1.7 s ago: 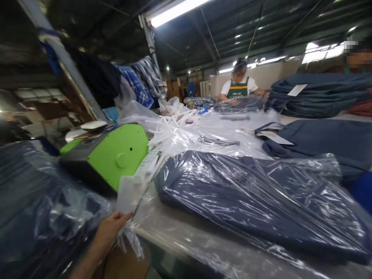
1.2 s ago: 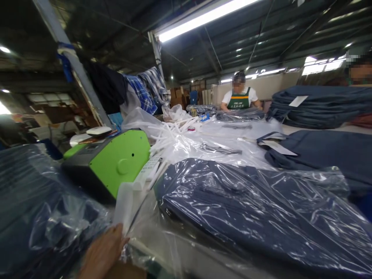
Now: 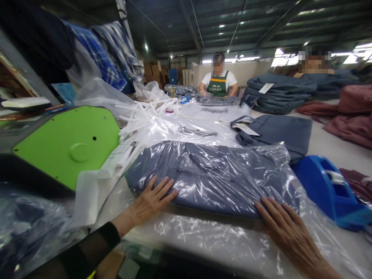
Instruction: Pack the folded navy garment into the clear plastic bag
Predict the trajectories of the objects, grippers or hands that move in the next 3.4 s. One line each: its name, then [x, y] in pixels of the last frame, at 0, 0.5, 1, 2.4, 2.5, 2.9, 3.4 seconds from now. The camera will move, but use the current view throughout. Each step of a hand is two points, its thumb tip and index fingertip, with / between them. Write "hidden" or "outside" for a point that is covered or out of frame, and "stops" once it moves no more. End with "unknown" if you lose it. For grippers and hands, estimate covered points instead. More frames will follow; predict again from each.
left hand: [165, 197]/[176, 192] [154, 190]/[167, 186] [148, 189]/[162, 184] [133, 195]/[153, 182] [142, 194]/[159, 178] [202, 213]/[207, 193] [204, 218]/[207, 193]
right hand: [264, 224]/[258, 204] [276, 218]/[268, 201] [284, 220]/[271, 202] [285, 219]/[270, 206] [286, 220]/[269, 206] [292, 222]/[269, 204] outside/[217, 261]

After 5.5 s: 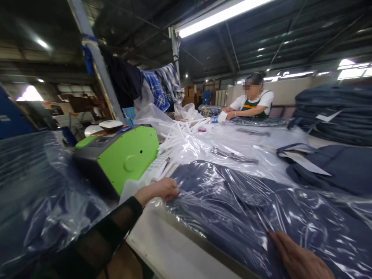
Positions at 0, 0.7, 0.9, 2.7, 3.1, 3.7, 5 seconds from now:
clear plastic bag with folded navy garment: [250, 213] [235, 213] [233, 215] [234, 195] [235, 204] [232, 208] [244, 202]
left hand: [179, 194]/[171, 199] [256, 246]/[262, 239] [252, 245]/[261, 235] unknown

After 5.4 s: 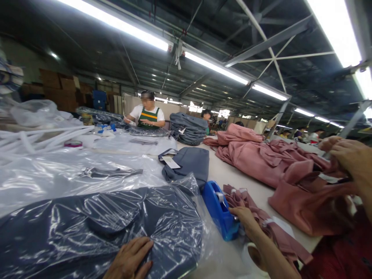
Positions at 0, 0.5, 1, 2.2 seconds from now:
clear plastic bag with folded navy garment: [108, 232] [112, 229] [114, 228] [84, 264]

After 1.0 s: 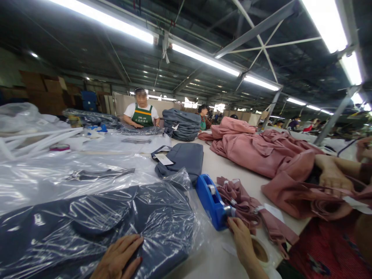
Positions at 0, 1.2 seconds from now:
clear plastic bag with folded navy garment: [102, 229] [71, 268]
right hand: [228, 218]/[227, 223] [175, 219]/[173, 226]

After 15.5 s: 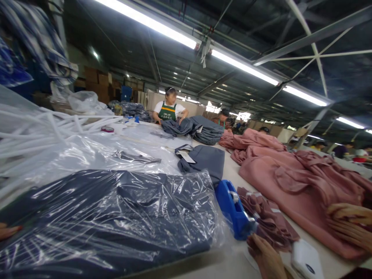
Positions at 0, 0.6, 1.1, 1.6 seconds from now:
clear plastic bag with folded navy garment: hidden [131, 221] [129, 215] [106, 209]

